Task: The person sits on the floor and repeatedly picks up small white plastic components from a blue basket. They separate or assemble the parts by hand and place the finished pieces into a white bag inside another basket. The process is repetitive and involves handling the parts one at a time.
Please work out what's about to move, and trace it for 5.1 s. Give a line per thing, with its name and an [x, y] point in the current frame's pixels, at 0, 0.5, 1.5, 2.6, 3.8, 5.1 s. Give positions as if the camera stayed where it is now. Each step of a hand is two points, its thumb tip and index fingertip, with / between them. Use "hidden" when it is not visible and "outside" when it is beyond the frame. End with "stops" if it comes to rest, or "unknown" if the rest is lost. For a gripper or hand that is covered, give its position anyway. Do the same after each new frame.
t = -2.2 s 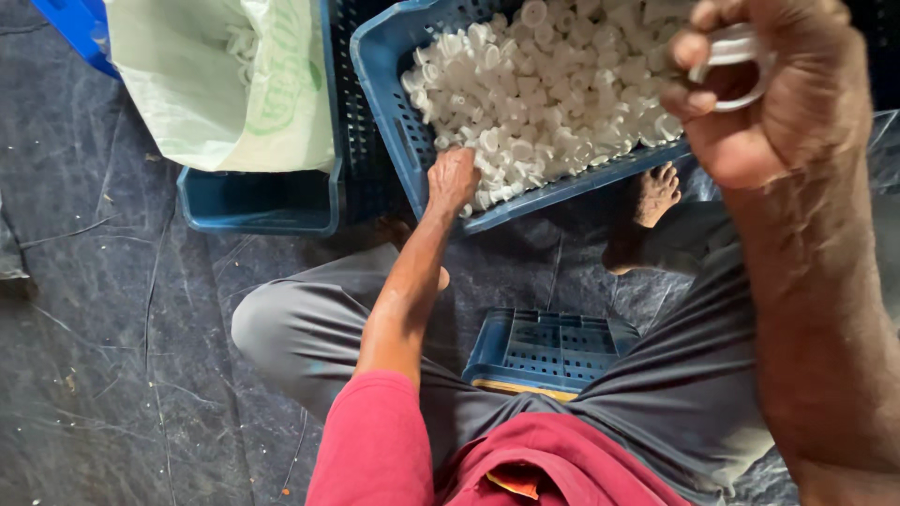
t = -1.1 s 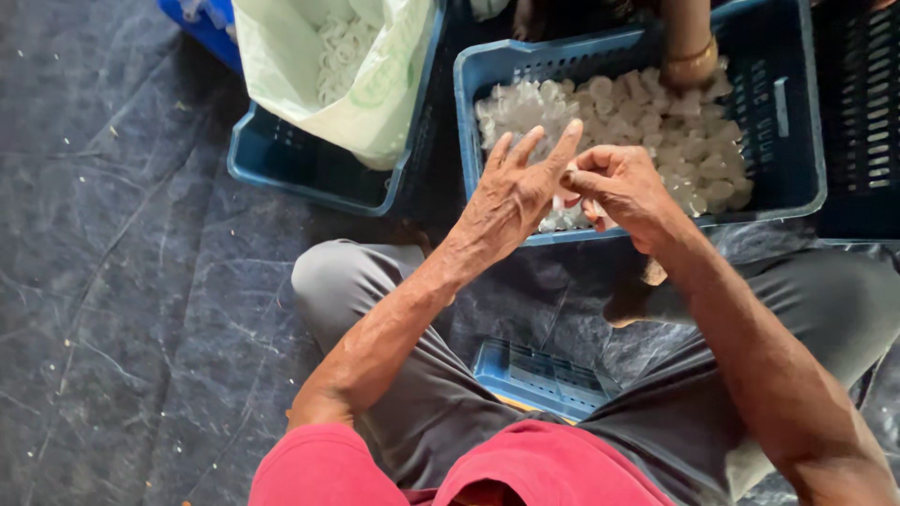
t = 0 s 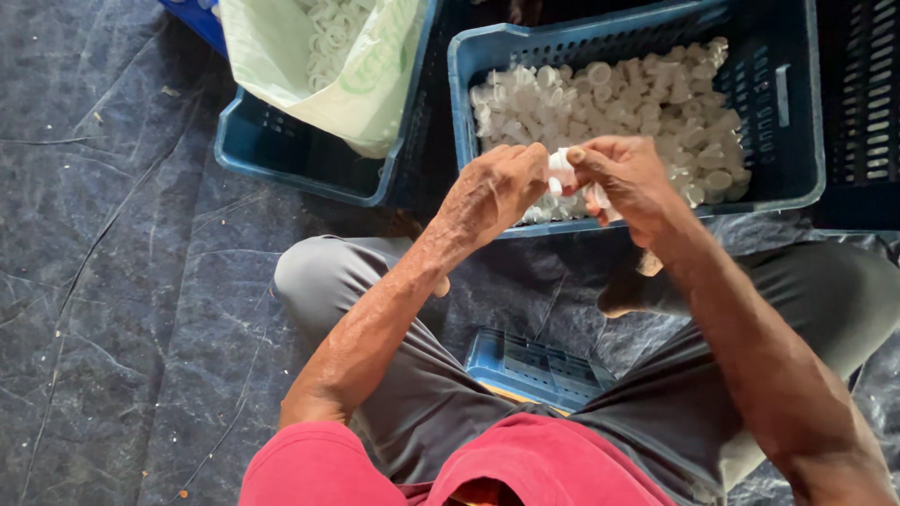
white plastic rings, first bunch: [602, 198] [603, 206] [603, 211] [294, 18] hidden hidden
white plastic spout: [560, 170] [557, 169] [555, 169] [512, 139] hidden hidden
left hand: [544, 185]/[532, 172] [539, 184]/[530, 174] [545, 183]/[537, 174] [512, 139]/[498, 146] [501, 98]/[488, 81] [570, 130]/[561, 134]
right hand: [566, 156]/[562, 146] [568, 165]/[562, 157] [564, 186]/[557, 149] outside [632, 155]/[631, 147] [571, 172]/[569, 153]

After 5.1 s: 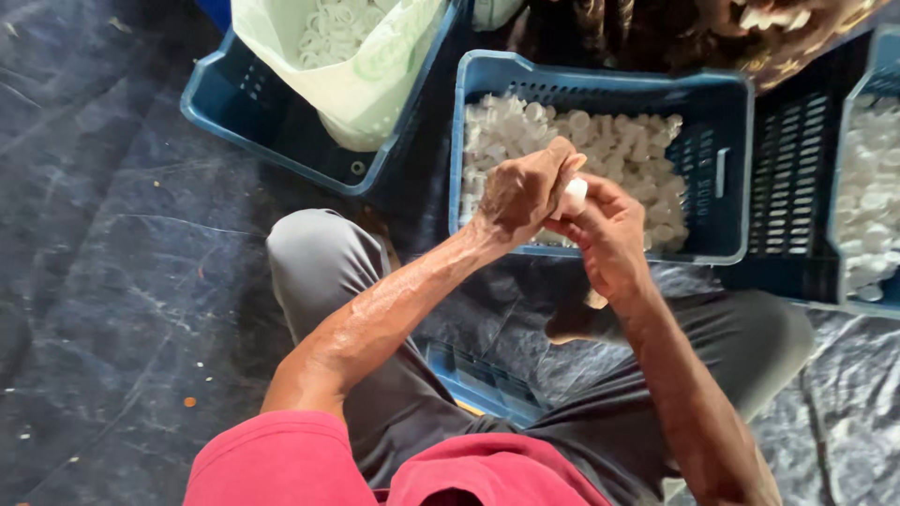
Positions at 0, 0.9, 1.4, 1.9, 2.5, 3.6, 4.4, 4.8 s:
white plastic spout: [574, 194] [568, 195] [565, 195] [560, 200] [557, 211] hidden hidden hidden
white plastic rings, second bunch: hidden hidden hidden hidden [570, 240] hidden hidden [550, 188]
left hand: [578, 162]/[565, 165] [568, 155]/[562, 149] [567, 158]/[560, 154] [554, 154]/[545, 161] [556, 183]/[558, 161] [471, 64]/[478, 63] [475, 47]/[484, 52] [499, 92]/[497, 90]
right hand: [569, 201]/[566, 184] [593, 177]/[561, 183] [574, 195]/[560, 183] [567, 213]/[572, 189] [566, 203]/[555, 205] [486, 179]/[486, 158] [449, 160]/[458, 151] [530, 156]/[531, 148]

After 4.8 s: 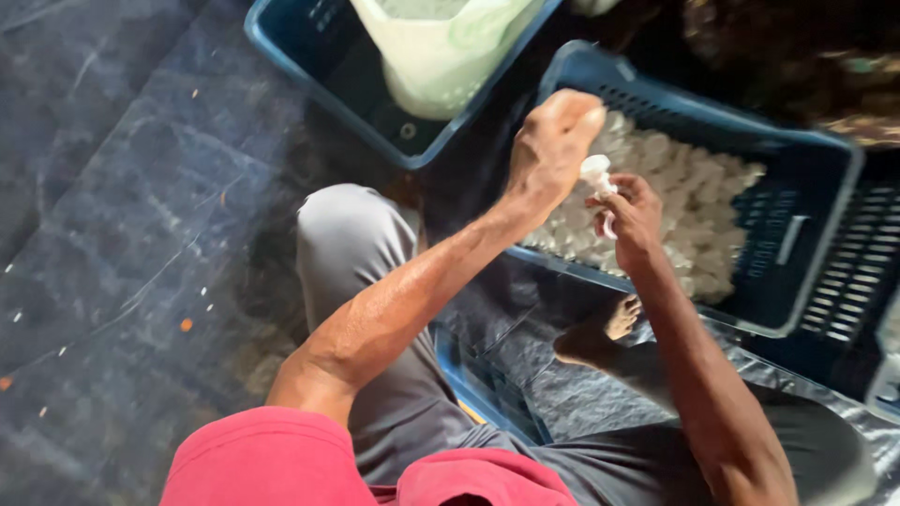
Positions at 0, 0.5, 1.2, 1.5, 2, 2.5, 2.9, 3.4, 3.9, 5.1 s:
white plastic spout: [596, 173] [671, 218] [663, 252] [659, 246] [659, 245] [653, 254] [601, 233] [590, 232] [612, 246] outside
white plastic rings, second bunch: [609, 225] [632, 247] [675, 289] [699, 313] [689, 306] hidden hidden hidden hidden [821, 347]
left hand: [598, 119]/[592, 113] [666, 245]/[653, 228] [648, 271]/[645, 251] [648, 268]/[632, 242] [642, 262]/[630, 242] [631, 264]/[641, 256] [605, 249]/[601, 228] [598, 209]/[597, 194] [597, 220]/[598, 231] [616, 221]/[610, 213]
right hand: [599, 186]/[601, 177] [678, 245]/[657, 239] [668, 266]/[656, 254] [690, 271]/[700, 236] [685, 257]/[681, 235] [669, 248]/[647, 247] [609, 246]/[602, 222] [615, 269]/[626, 234] [625, 278]/[643, 241] [869, 329]/[860, 320]

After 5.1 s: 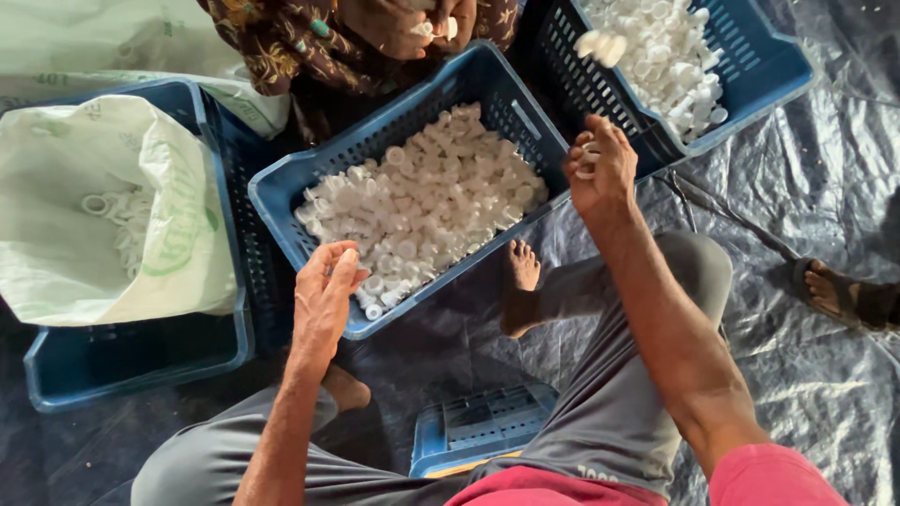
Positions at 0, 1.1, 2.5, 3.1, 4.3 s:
white plastic rings, second bunch: [586, 162] hidden [403, 265] [410, 279] [416, 289]
left hand: [350, 255]/[354, 248] [189, 243]/[218, 234] [339, 230]/[356, 251] [336, 238]/[339, 262] [350, 247]/[348, 270]
right hand: [589, 123]/[581, 123] [355, 282]/[343, 276] [382, 285]/[375, 237] [383, 246]/[374, 249] [379, 262]/[375, 274]

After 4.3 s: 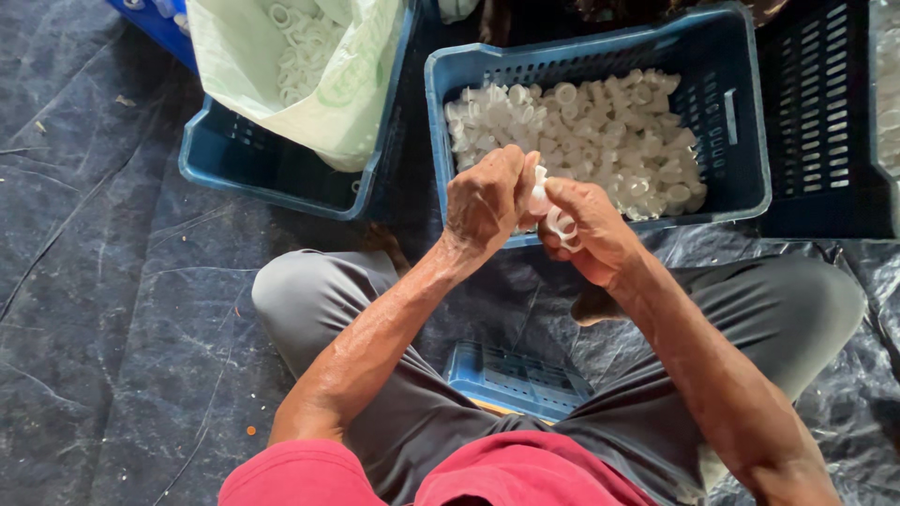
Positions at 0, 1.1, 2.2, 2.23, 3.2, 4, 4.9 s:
white plastic rings, second bunch: [562, 228] [547, 243] [559, 174] [549, 176] [593, 181] [583, 217] [598, 216]
white plastic spout: hidden hidden hidden hidden [547, 160] [563, 182] [553, 186]
left hand: [531, 156]/[512, 177] [527, 176]/[529, 180] [430, 101]/[445, 104] [425, 101]/[440, 103] [536, 165]/[545, 196] [544, 205]/[554, 161] [543, 210]/[547, 169]
right hand: [546, 184]/[528, 194] [537, 211]/[528, 216] [537, 175]/[534, 165] [526, 178]/[524, 169] [556, 185]/[563, 163] [573, 183]/[557, 178] [609, 165]/[587, 181]

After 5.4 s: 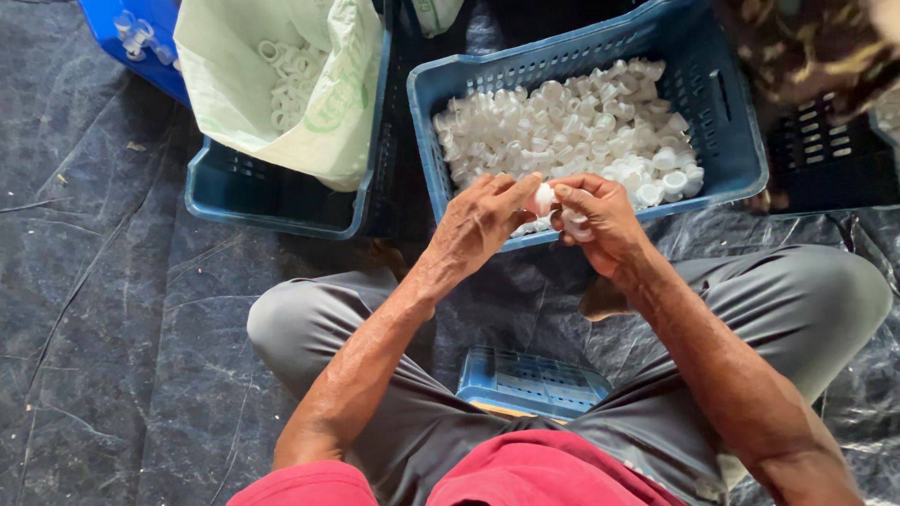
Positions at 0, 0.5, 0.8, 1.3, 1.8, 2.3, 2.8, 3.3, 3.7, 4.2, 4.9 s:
white plastic rings, second bunch: [577, 222] [577, 211] [580, 201] [596, 203] [580, 200] [590, 202] [356, 23] hidden hidden hidden hidden
white plastic spout: [544, 197] [539, 198] [537, 201] [537, 194] [506, 171] [506, 174] [461, 157] [473, 153] [515, 198] [511, 186] [523, 180]
left hand: [526, 218]/[537, 176] [533, 216]/[535, 180] [534, 223]/[537, 192] [527, 215]/[527, 173] [507, 190]/[497, 156] [502, 194]/[491, 152] [465, 162]/[450, 150] [465, 163]/[481, 162] [493, 175]/[508, 211] [469, 158]/[505, 181] [526, 204]/[515, 160]
right hand: [561, 186]/[552, 188] [555, 189]/[552, 190] [553, 192]/[551, 191] [622, 151]/[575, 177] [604, 156]/[558, 157] [590, 163]/[574, 159] outside [539, 130]/[526, 121] [523, 213]/[509, 175] [524, 191]/[516, 161] [543, 176]/[518, 156]

